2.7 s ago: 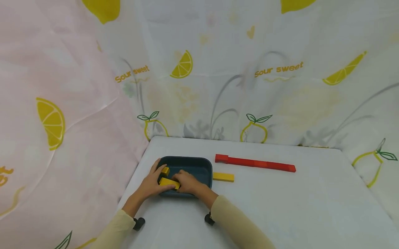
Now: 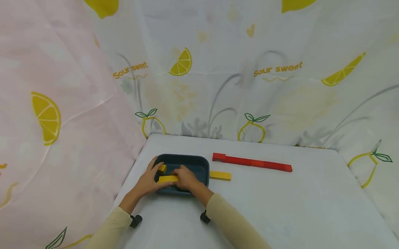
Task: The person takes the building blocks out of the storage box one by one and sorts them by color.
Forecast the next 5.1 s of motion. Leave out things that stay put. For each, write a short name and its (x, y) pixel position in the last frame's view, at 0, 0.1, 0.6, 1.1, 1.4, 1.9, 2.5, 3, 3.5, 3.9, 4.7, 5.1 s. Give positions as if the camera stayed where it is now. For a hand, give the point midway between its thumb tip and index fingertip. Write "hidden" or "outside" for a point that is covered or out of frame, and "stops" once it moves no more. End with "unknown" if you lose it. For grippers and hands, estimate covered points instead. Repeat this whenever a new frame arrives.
long yellow block: (169, 179) (169, 178) (169, 177) (179, 168) (187, 165) (215, 166) (235, 170) (244, 176) (243, 178) stops
right hand: (168, 180) (169, 179) (168, 176) (177, 171) (186, 169) (213, 169) (233, 173) (243, 179) (242, 181) stops

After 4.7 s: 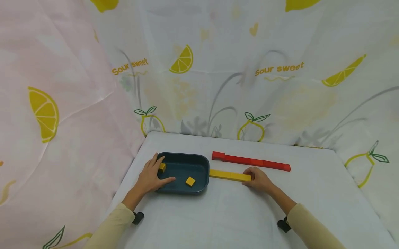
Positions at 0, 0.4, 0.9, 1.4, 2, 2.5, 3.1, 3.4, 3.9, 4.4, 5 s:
right hand: (240, 179) (239, 179) (238, 179) (239, 179) (239, 179) (239, 179) (238, 179) (238, 179) (241, 174) (223, 175) (191, 177)

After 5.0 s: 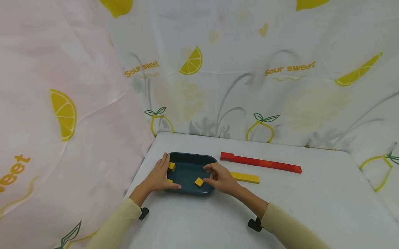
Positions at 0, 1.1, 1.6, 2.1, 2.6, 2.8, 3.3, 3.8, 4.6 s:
yellow cube block: (171, 166) (171, 166) (171, 166) (171, 168) (173, 169) (174, 169) (178, 169) (190, 167) (226, 170)
right hand: (200, 176) (174, 174) (169, 170) (166, 170) (168, 171) (169, 171) (172, 172) (183, 169) (218, 172)

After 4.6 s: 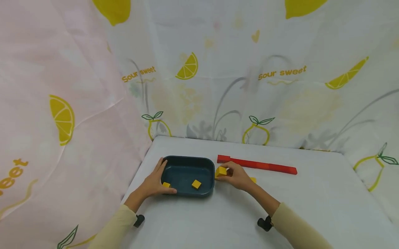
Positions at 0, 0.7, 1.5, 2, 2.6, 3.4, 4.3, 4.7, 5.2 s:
yellow cube block: (222, 172) (258, 177) (261, 180) stops
right hand: (215, 174) (251, 178) (255, 182) (255, 182) (255, 182) (250, 178) (187, 180) (167, 183) (160, 187)

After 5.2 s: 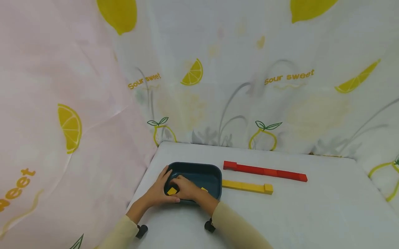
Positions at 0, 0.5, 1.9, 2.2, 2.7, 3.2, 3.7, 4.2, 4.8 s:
yellow cube block: (172, 192) (175, 189) (193, 184) (213, 181) (259, 181) (282, 185) (277, 189) stops
right hand: (166, 194) (170, 192) (184, 187) (205, 185) (251, 182) (274, 186) (270, 191) stops

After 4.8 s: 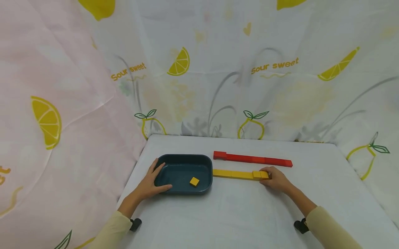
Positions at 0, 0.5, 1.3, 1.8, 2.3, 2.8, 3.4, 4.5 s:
yellow cube block: (195, 181) (195, 181) (195, 181) (195, 181) (195, 181) (193, 182) (184, 181) (181, 181)
right hand: (257, 178) (264, 175) (238, 162) (209, 169) (183, 175) (185, 184) (181, 182) (176, 184)

